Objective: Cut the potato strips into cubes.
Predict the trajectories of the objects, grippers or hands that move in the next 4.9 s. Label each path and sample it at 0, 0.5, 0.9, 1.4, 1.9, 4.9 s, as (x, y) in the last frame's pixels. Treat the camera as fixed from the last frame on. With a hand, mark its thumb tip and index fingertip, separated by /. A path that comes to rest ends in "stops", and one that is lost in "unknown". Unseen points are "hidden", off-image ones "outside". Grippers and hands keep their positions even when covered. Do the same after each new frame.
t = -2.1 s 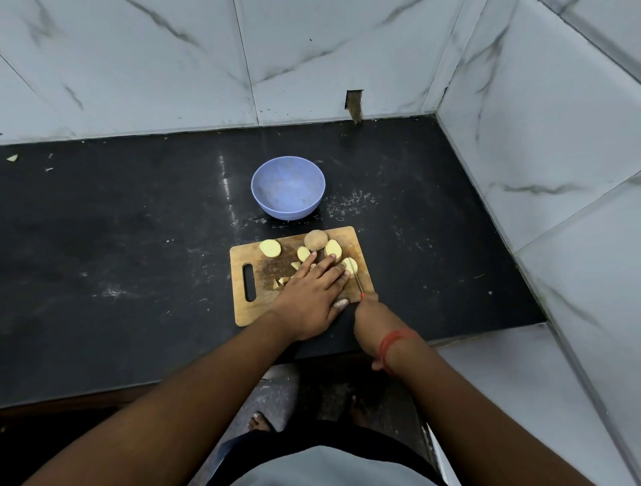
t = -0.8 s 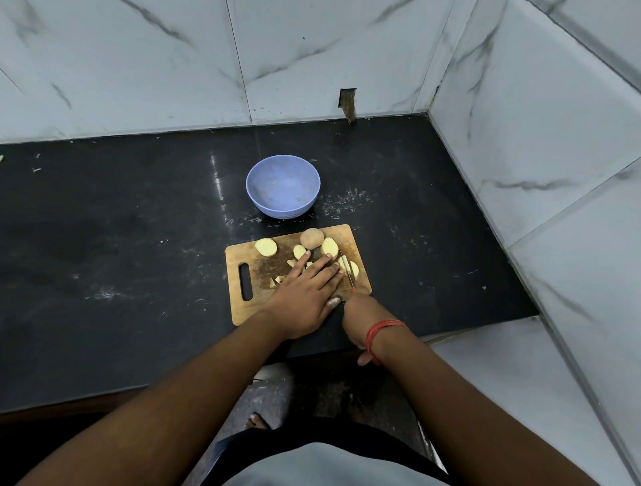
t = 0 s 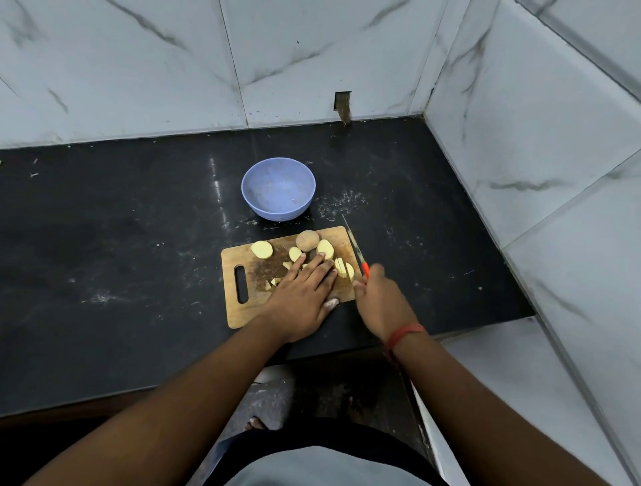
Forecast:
orange-handled knife: (360, 256) (337, 249) (334, 250) (329, 249) (362, 243) (341, 285)
right hand: (357, 280)/(367, 281) (346, 269)/(344, 259) (348, 266)/(344, 254) (348, 265)/(342, 259) (361, 266)/(355, 263) (341, 314)/(349, 302)

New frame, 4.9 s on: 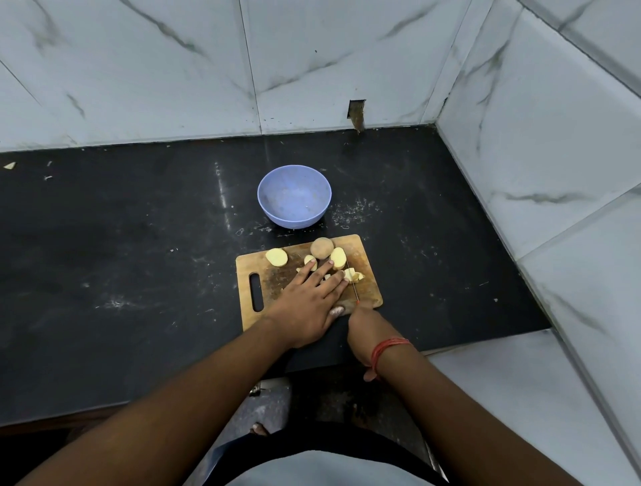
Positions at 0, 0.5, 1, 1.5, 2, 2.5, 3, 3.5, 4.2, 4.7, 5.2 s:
orange-handled knife: (357, 295) (367, 310) (388, 265) (376, 243) (363, 233) (359, 232) (367, 236) (363, 264) (356, 275) (372, 306) (359, 286)
oval potato slice: (339, 258) (339, 258) (339, 258) (339, 258) (341, 254) (342, 258) (348, 264) (350, 269) stops
left hand: (342, 306)/(345, 276) (342, 308)/(341, 278) (369, 315)/(368, 277) (336, 308)/(331, 278) (359, 301)/(348, 271) (362, 294)/(348, 270) (357, 297)/(343, 268) (347, 301)/(341, 273) stops
right hand: (357, 324)/(364, 312) (362, 332)/(362, 340) (377, 283)/(373, 291) (372, 263)/(365, 266) (359, 255)/(351, 251) (357, 253)/(351, 250) (361, 258)/(354, 254) (372, 286)/(369, 287) (356, 294)/(357, 316) (383, 346)/(376, 328) (370, 320)/(365, 302)

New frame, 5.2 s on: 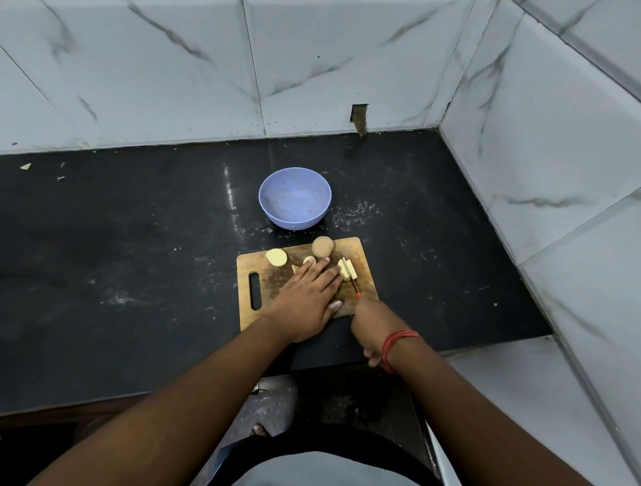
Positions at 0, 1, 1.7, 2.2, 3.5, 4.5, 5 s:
orange-handled knife: (356, 288) (354, 291) (371, 269) (345, 251) (348, 259) (351, 248) (352, 253)
left hand: (339, 299)/(339, 273) (340, 300)/(338, 274) (346, 297)/(339, 270) (347, 297)/(340, 274) (345, 301)/(346, 278) (345, 301)/(352, 275) (349, 299)/(354, 271)
right hand: (366, 321)/(362, 304) (361, 321)/(361, 312) (373, 290)/(375, 292) (355, 274)/(355, 269) (351, 275)/(358, 276) (360, 268)/(363, 266) (367, 276)/(359, 272)

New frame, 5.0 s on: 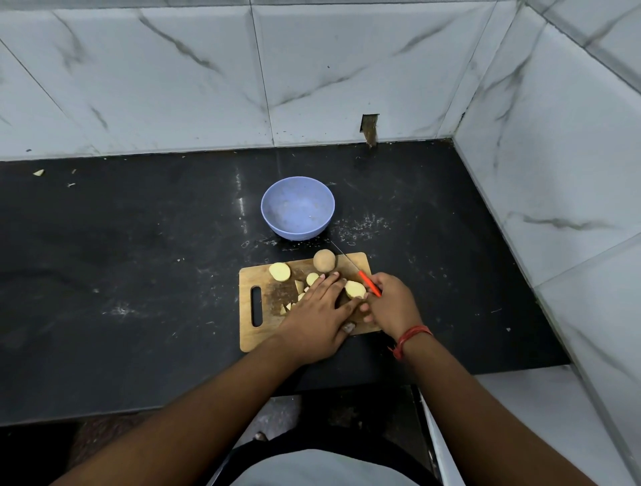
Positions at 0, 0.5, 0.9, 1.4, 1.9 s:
orange-handled knife: (358, 270) (356, 264) (359, 264) (375, 275) (363, 260)
right hand: (372, 294)/(364, 289) (373, 287)/(365, 286) (372, 285)/(364, 284) (379, 301)/(375, 299) (370, 282)/(365, 278)

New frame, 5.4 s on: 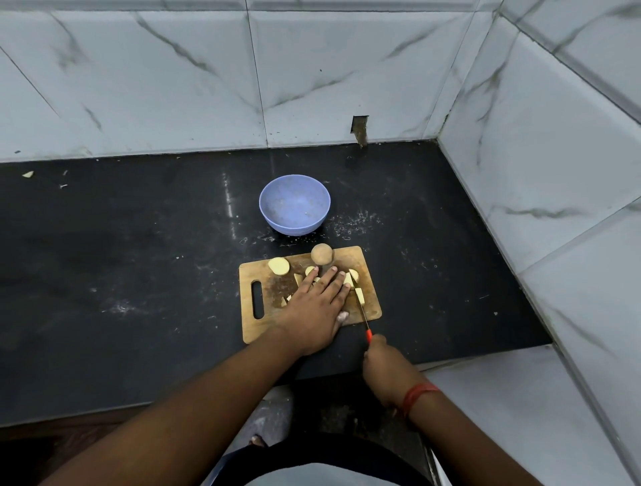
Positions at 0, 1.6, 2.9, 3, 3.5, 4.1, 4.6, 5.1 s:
orange-handled knife: (365, 318) (353, 301) (391, 266) (389, 260) (374, 252) (395, 252) (383, 255) (379, 281)
oval potato slice: (354, 283) (354, 283) (339, 276) (338, 275) (331, 279) (331, 279) hidden hidden
small potato end piece: (309, 272) (309, 272) (309, 272) (309, 272) (312, 270) (338, 276) (358, 280) (357, 280)
left hand: (346, 309)/(347, 278) (342, 309)/(343, 279) (352, 316)/(343, 282) (341, 309)/(334, 282) (323, 287)/(313, 271) (373, 317)/(362, 301) (359, 316)/(353, 288) (357, 313)/(353, 281)
right hand: (370, 354)/(373, 345) (358, 337)/(361, 332) (378, 291)/(375, 294) (378, 285)/(374, 289) (365, 277)/(360, 283) (383, 273)/(377, 280) (379, 274)/(372, 279) (380, 299)/(381, 306)

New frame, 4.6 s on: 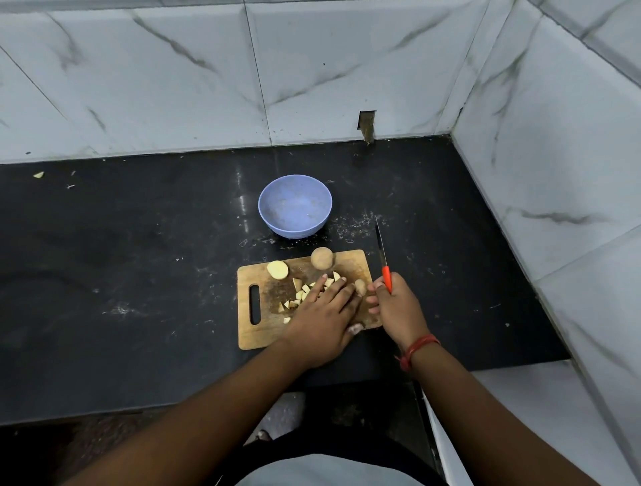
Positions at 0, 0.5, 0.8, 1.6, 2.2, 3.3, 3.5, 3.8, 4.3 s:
orange-handled knife: (385, 262) (380, 288) (371, 296) (366, 299) (373, 324) (351, 267) (351, 265) (352, 266) (380, 270)
right hand: (381, 281)/(373, 286) (380, 308)/(382, 315) (379, 319)/(380, 321) (375, 328)/(378, 316) (381, 363)/(384, 348) (362, 287)/(355, 284) (364, 287)/(353, 283) (364, 290)/(352, 283) (379, 288)/(378, 295)

